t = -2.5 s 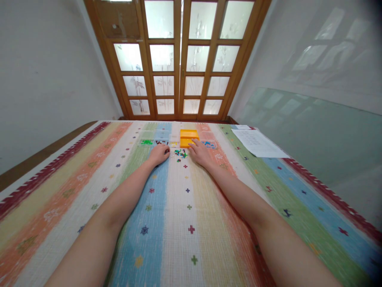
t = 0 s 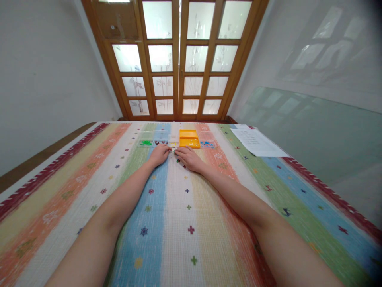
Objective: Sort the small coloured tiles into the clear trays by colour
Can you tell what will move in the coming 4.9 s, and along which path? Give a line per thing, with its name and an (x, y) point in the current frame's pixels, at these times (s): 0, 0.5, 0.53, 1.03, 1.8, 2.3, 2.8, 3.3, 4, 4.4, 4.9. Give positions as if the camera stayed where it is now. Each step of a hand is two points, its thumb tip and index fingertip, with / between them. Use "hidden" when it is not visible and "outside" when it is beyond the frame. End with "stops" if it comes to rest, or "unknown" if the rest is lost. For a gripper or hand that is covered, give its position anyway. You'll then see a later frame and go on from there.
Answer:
right hand: (179, 158)/(174, 154) (192, 147)/(190, 144) (191, 147)/(189, 144) (187, 149)/(186, 147) (176, 165)/(169, 160) (175, 164)/(169, 160) (175, 166)/(169, 160) (175, 165)/(169, 160) (186, 149)/(182, 143) (194, 144)/(191, 137) (190, 148)/(188, 145)

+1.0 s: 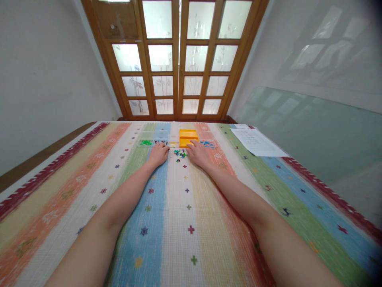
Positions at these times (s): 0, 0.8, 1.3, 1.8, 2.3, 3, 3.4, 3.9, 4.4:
right hand: (187, 149)/(186, 147) (176, 165)/(169, 160) (175, 164)/(169, 160) (175, 165)/(169, 160) (175, 165)/(169, 160) (186, 148)/(182, 143) (194, 143)/(191, 137) (190, 148)/(188, 144) (187, 150)/(185, 148)

